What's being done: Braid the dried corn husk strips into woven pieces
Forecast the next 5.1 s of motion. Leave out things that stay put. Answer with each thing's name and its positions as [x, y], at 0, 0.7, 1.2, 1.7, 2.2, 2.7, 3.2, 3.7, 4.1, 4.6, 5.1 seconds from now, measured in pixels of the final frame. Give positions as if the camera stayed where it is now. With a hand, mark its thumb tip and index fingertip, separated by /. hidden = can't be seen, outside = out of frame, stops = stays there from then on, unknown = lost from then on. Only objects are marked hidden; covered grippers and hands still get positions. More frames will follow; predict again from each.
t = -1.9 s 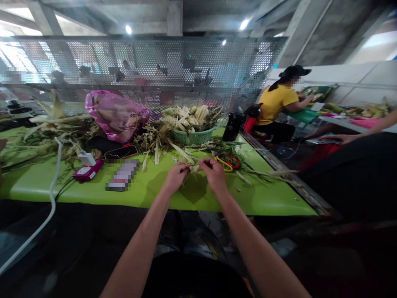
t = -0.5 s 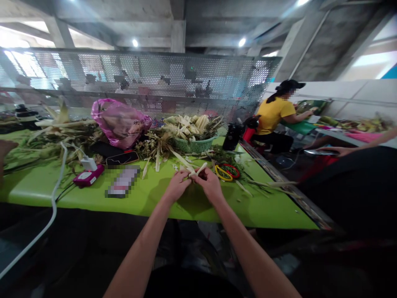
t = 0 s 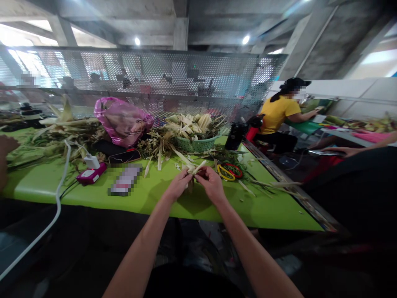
left hand: [194, 174]/[196, 174] [195, 177]/[196, 176] [193, 181]/[198, 181] [196, 180]/[199, 179] [194, 172]/[192, 175] [193, 173]/[193, 177] [198, 180]/[201, 180] [193, 173]/[193, 174] [187, 169]/[187, 168] [188, 169]/[187, 170] [183, 167]/[181, 171]

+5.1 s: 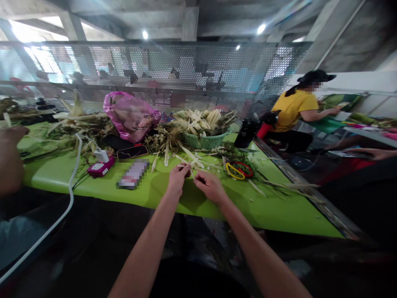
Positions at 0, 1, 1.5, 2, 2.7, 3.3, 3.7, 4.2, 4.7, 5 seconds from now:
pale corn husk braid: [192, 168] [201, 171] [203, 172] [207, 175] [203, 175] [199, 168] [201, 171] [198, 171] stops
left hand: [192, 164]/[189, 168] [204, 175]/[201, 174] [206, 176]/[205, 178] [209, 179]/[211, 179] [208, 180]/[209, 183] [199, 169]/[201, 169] [201, 171]/[200, 170] [200, 171]/[198, 169] stops
right hand: [195, 180]/[198, 185] [208, 167]/[210, 171] [206, 169]/[207, 169] [210, 167]/[212, 170] [203, 170]/[204, 171] [207, 167]/[208, 166] [205, 169]/[206, 169] [204, 175]/[200, 172] [200, 174]/[199, 172] [199, 174]/[198, 171]

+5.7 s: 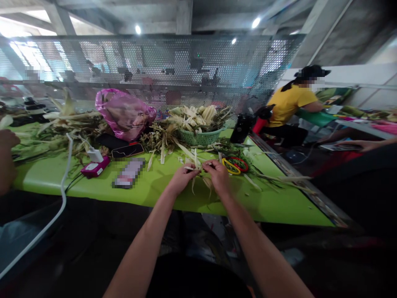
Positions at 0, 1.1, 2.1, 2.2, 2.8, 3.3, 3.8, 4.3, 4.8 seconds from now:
left hand: [201, 171]/[197, 173] [195, 167]/[194, 167] [197, 168]/[194, 169] [197, 169]/[195, 170] [193, 167]/[190, 171] [196, 175]/[198, 175] [200, 170]/[201, 173] [197, 169]/[197, 172] [194, 173]/[196, 175]
right hand: [204, 164]/[204, 167] [200, 166]/[200, 166] [198, 168]/[197, 169] [199, 167]/[200, 169] [198, 170]/[199, 166] [198, 169]/[197, 166] [202, 167]/[202, 164] [201, 168]/[201, 167] [197, 172]/[194, 171]

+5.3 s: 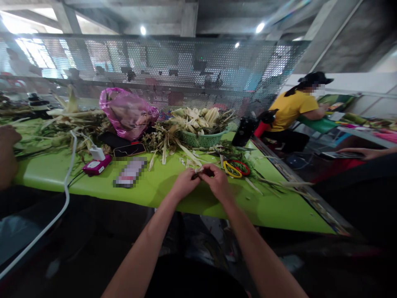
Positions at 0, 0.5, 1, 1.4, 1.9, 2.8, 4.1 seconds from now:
left hand: [199, 178]/[201, 179] [202, 174]/[201, 174] [197, 173]/[196, 176] [197, 174]/[198, 172] [195, 171]/[200, 169] [198, 172]/[197, 169] [199, 171]/[197, 172]

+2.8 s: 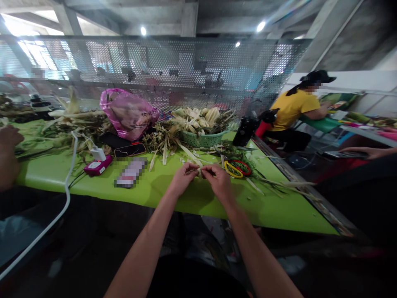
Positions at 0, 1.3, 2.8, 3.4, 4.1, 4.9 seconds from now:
right hand: [204, 170]/[202, 171] [203, 169]/[202, 168] [209, 169]/[208, 164] [205, 170]/[203, 169] [208, 166]/[208, 168] [207, 170]/[207, 174]

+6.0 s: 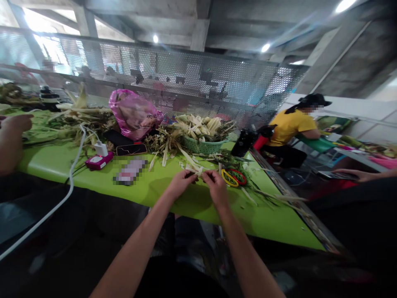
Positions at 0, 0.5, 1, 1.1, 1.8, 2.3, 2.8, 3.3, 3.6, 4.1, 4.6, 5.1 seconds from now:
pale corn husk braid: [199, 174] [202, 178] [199, 177] [199, 178] [199, 172] [198, 173] [199, 175] [201, 178] [206, 181] [201, 174] [202, 179] [197, 171]
left hand: [199, 176]/[199, 177] [205, 183]/[206, 183] [201, 182]/[204, 184] [201, 182]/[203, 186] [198, 176]/[197, 180] [197, 177]/[194, 180] [198, 181]/[201, 180] [204, 182]/[207, 181] [206, 185]/[206, 189] [201, 178]/[204, 179] [204, 186]/[206, 188] [197, 172]/[197, 176]
right hand: [203, 174]/[203, 175] [207, 173]/[208, 175] [202, 175]/[202, 171] [201, 176]/[201, 175] [205, 173]/[206, 171] [202, 174]/[204, 175] [202, 174]/[199, 174] [204, 174]/[204, 176] [207, 174]/[208, 177] [204, 172]/[205, 166] [201, 175]/[202, 176] [204, 172]/[205, 170]

